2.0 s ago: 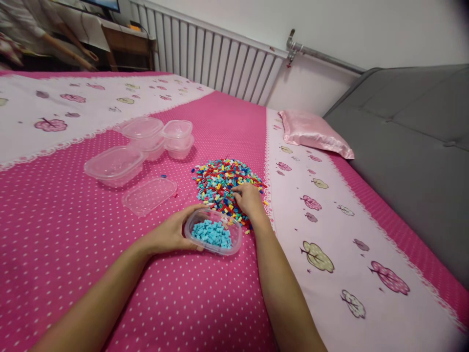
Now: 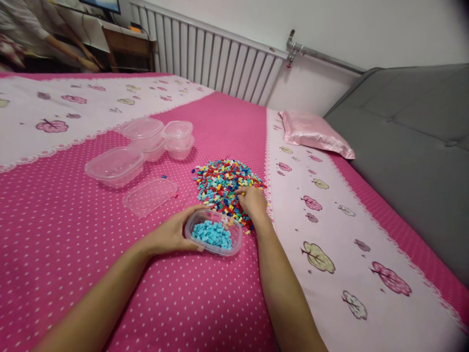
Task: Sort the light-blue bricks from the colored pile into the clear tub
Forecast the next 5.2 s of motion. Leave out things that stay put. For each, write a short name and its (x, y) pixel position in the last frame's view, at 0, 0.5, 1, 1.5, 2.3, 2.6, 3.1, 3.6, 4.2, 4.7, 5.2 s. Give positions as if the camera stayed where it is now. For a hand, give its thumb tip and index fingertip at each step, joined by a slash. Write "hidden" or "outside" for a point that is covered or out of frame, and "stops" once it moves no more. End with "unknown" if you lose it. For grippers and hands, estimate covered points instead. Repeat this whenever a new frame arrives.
handful of light-blue bricks: hidden hidden hidden (256, 188) (253, 190) (236, 192) hidden hidden hidden hidden hidden
right hand: (240, 195)/(235, 191) (240, 199)/(234, 191) (235, 196)/(239, 196) (256, 179)/(256, 179) (259, 176)/(254, 177) (248, 168)/(232, 175) (238, 182)/(230, 182) (261, 204)/(260, 203) (260, 218)/(257, 212) (256, 217)/(254, 211) (252, 203)/(252, 201)

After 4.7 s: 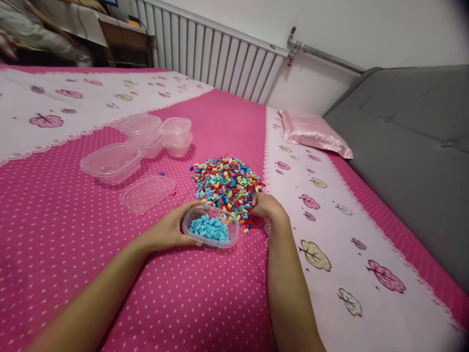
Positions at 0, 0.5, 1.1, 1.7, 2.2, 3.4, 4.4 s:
right hand: (254, 216)/(252, 209) (250, 201)/(250, 199) (251, 196)/(247, 194) (247, 195)/(246, 196) (251, 213)/(245, 212) (244, 206)/(240, 206) (243, 190)/(248, 192)

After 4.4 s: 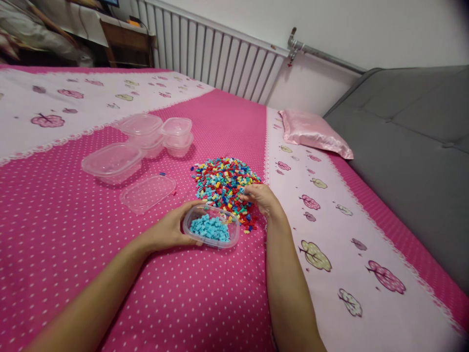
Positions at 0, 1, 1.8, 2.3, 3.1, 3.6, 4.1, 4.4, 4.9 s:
handful of light-blue bricks: hidden (247, 190) (248, 193) (222, 203) hidden hidden hidden hidden hidden
right hand: (243, 190)/(248, 192) (247, 186)/(250, 181) (243, 182)/(242, 180) (223, 187)/(217, 195) (227, 194)/(222, 191) (232, 187)/(232, 181) (217, 200)/(213, 194) (215, 198)/(217, 196) (218, 196)/(218, 190)

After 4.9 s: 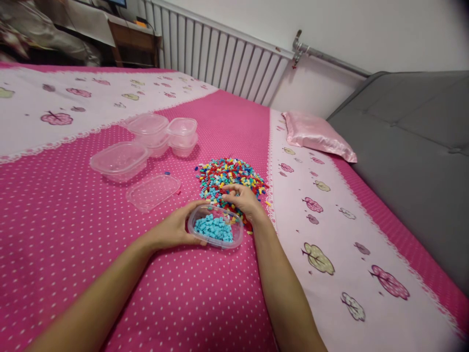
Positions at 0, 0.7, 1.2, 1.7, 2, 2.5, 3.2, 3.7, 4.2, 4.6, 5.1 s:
right hand: (222, 196)/(223, 190) (243, 179)/(246, 179) (231, 195)/(230, 192) (228, 200)/(226, 197) (227, 201)/(225, 199) (249, 179)/(253, 177) (233, 201)/(233, 198) (234, 198)/(234, 197) (247, 179)/(249, 176) (239, 194)/(241, 192) (235, 205)/(234, 202)

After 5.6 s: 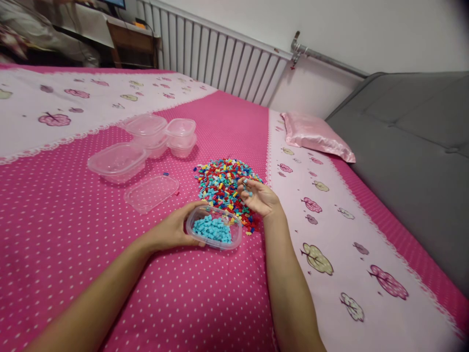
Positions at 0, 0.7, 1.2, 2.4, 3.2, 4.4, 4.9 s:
handful of light-blue bricks: (248, 192) (230, 196) hidden hidden hidden hidden hidden
right hand: (245, 181)/(246, 178) (236, 167)/(225, 181) (222, 192)/(219, 186) (243, 188)/(242, 184) (250, 196)/(244, 185) (252, 182)/(255, 182) (255, 192)/(253, 188)

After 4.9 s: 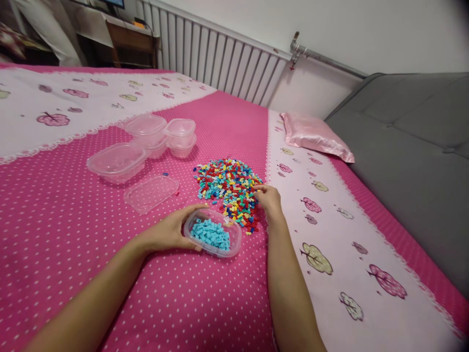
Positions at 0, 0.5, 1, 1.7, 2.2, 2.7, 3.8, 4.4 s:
right hand: (255, 192)/(252, 188) (253, 192)/(254, 190) (261, 183)/(263, 182) (244, 192)/(244, 189) (245, 184)/(247, 184) (239, 187)/(238, 187) (234, 198)/(232, 195) (252, 177)/(255, 180)

